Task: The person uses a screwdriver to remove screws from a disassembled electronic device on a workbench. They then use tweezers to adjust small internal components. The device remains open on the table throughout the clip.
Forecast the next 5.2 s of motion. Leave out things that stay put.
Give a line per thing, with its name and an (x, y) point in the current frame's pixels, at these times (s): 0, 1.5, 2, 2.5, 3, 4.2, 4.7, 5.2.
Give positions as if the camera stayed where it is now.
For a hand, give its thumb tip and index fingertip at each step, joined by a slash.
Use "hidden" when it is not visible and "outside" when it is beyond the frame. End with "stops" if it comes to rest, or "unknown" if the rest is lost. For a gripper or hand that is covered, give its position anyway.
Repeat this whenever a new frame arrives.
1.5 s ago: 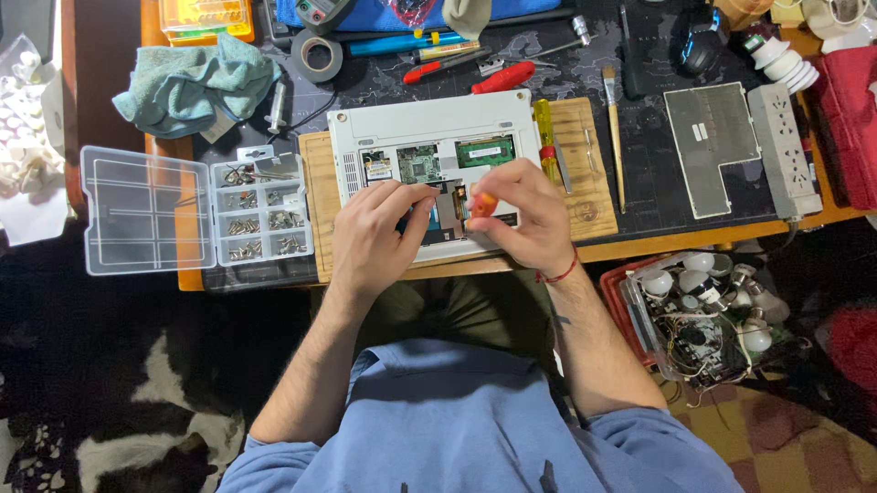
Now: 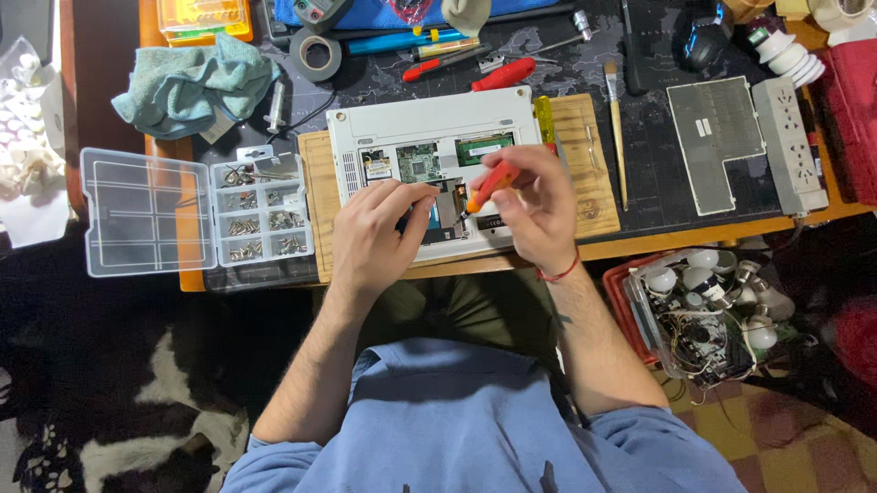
red and orange screwdriver: (489, 186) (496, 167) (497, 165) (495, 167) (482, 160) (370, 165) stops
left hand: (430, 200)/(434, 199) (427, 196)/(431, 195) (423, 194)/(425, 195) (420, 191)/(421, 192) (375, 193)/(381, 189) (252, 198)/(246, 196) (264, 186)/(265, 185) (257, 185)/(262, 179)
right hand: (498, 191)/(504, 153) (507, 168)/(537, 137) (508, 166)/(537, 137) (505, 169)/(535, 138) (484, 165)/(509, 133) (378, 176)/(387, 148) (374, 180)/(383, 152) (377, 176)/(386, 145)

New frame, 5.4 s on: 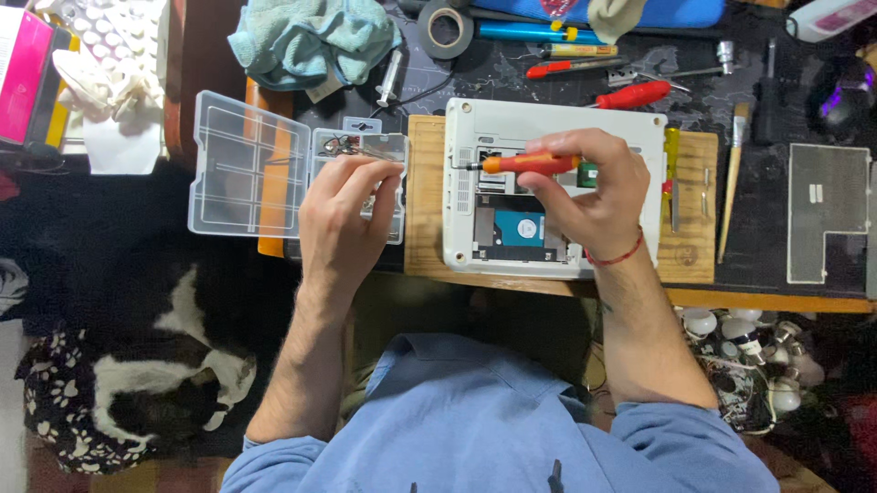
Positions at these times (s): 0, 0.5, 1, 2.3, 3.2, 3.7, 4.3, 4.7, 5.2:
red and orange screwdriver: (523, 163) (584, 141) (610, 184) (598, 185) (598, 190) (606, 191) (598, 195) (601, 191) (606, 190)
left hand: (391, 174)/(401, 170) (454, 201)/(464, 193) (537, 212)/(548, 208) stops
right hand: (520, 176)/(556, 147) (589, 148)/(614, 102) (598, 196)/(625, 151) (575, 194)/(594, 156) (596, 195)/(594, 163) (617, 194)/(610, 162) (589, 206)/(598, 168) (595, 196)/(600, 162) (598, 197)/(609, 161)

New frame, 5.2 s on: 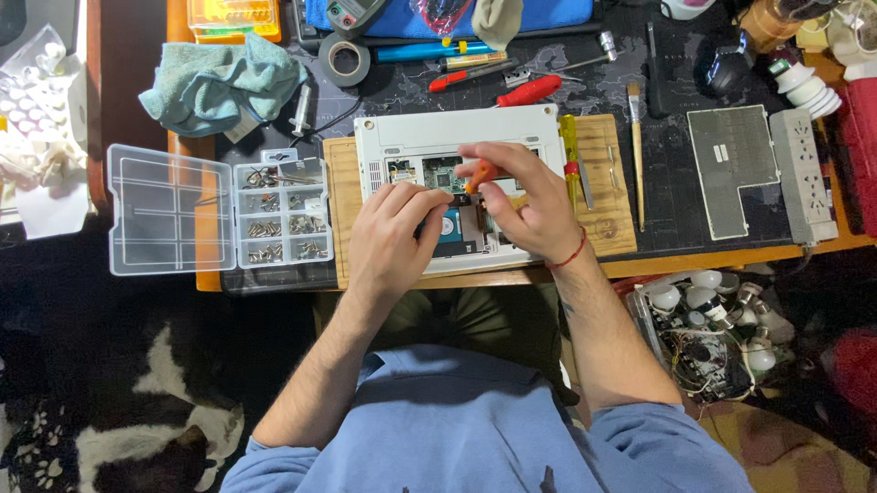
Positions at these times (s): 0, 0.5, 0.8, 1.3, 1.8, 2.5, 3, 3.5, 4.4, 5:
right hand: (478, 184)/(471, 149) (479, 177)/(476, 141) (475, 188)/(474, 156) (473, 193)/(476, 161) (473, 191)/(472, 163) (482, 188)/(469, 158) (478, 190)/(475, 158) (484, 184)/(480, 151) (487, 181)/(482, 155) (497, 181)/(478, 148)

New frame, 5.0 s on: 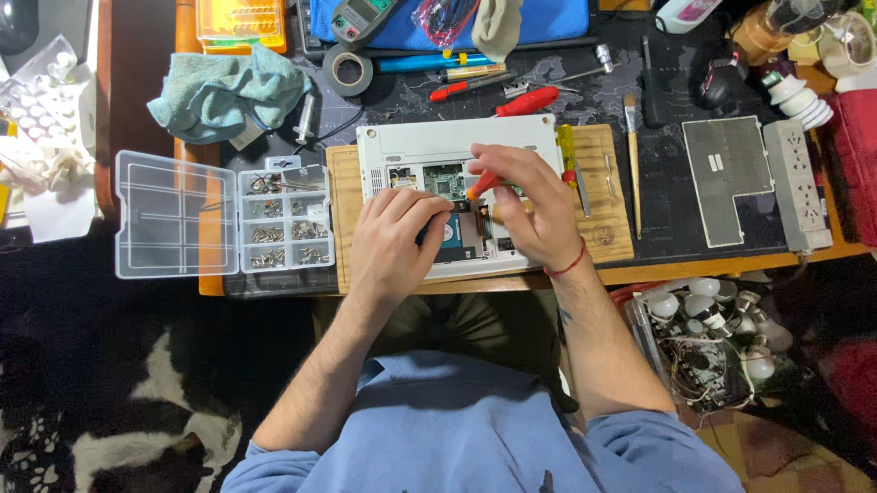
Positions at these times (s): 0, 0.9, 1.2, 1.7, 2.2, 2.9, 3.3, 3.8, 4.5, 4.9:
red and orange screwdriver: (482, 183) (480, 185) (483, 179) (502, 171) (499, 176) (498, 180) (495, 182) (440, 207) (438, 205) (430, 202)
left hand: (444, 212)/(448, 209) (445, 213)/(449, 210) (444, 212)/(448, 209) (441, 212)/(445, 199) (446, 214)/(445, 201) (441, 213)/(438, 207) (439, 210)/(436, 209) (401, 224)/(394, 224) (311, 211)/(308, 207) (310, 203)/(310, 198)
right hand: (496, 188)/(478, 155) (485, 194)/(475, 161) (480, 187)/(476, 150) (506, 178)/(522, 143) (501, 185)/(524, 152) (493, 190)/(518, 158) (489, 191)/(520, 163) (429, 225)/(466, 192) (434, 219)/(470, 189) (427, 216)/(453, 191)

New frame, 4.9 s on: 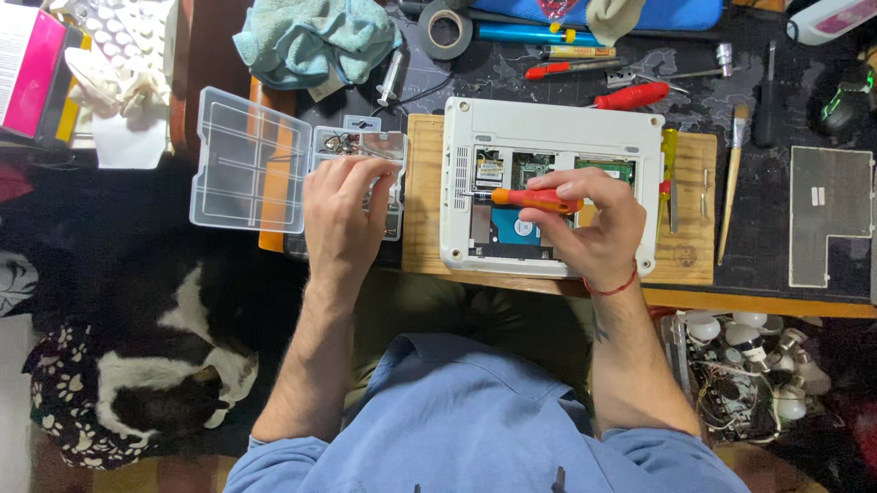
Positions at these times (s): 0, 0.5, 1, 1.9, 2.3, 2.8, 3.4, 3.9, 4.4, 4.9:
red and orange screwdriver: (529, 199) (551, 187) (542, 182) (512, 231) (511, 234) (497, 257) (497, 262) (491, 260) stops
left hand: (391, 175)/(394, 170) (392, 171)/(400, 164) (467, 221)/(468, 217) (444, 217)/(466, 207) stops
right hand: (519, 212)/(562, 192) (537, 197)/(584, 176) (524, 195)/(553, 149) (499, 244)/(513, 207) (501, 245)/(510, 210) (485, 265)/(489, 243) (503, 262)/(479, 249) (495, 261)/(474, 247) (489, 259)/(486, 246) (489, 262)/(490, 245)

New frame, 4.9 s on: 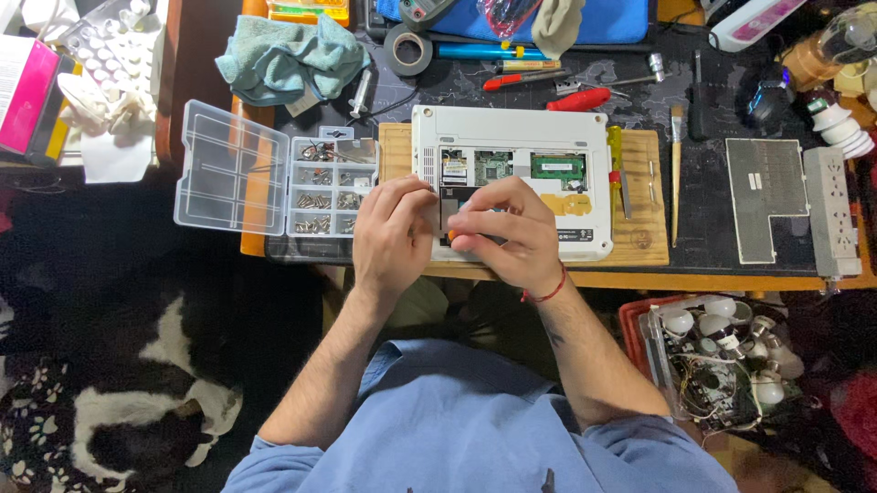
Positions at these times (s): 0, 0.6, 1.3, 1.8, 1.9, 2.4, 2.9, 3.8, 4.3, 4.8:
red and orange screwdriver: (455, 234) (457, 234) (467, 227) (464, 223) (463, 228) (461, 226) (459, 227) (465, 221) stops
right hand: (455, 238)/(455, 222) (457, 240)/(454, 225) (482, 222)/(455, 214) (461, 222)/(447, 205) (458, 227)/(455, 207) (455, 229)/(454, 205) (457, 228)/(448, 211) (467, 224)/(452, 193) (482, 217)/(456, 189) (472, 221)/(455, 194)

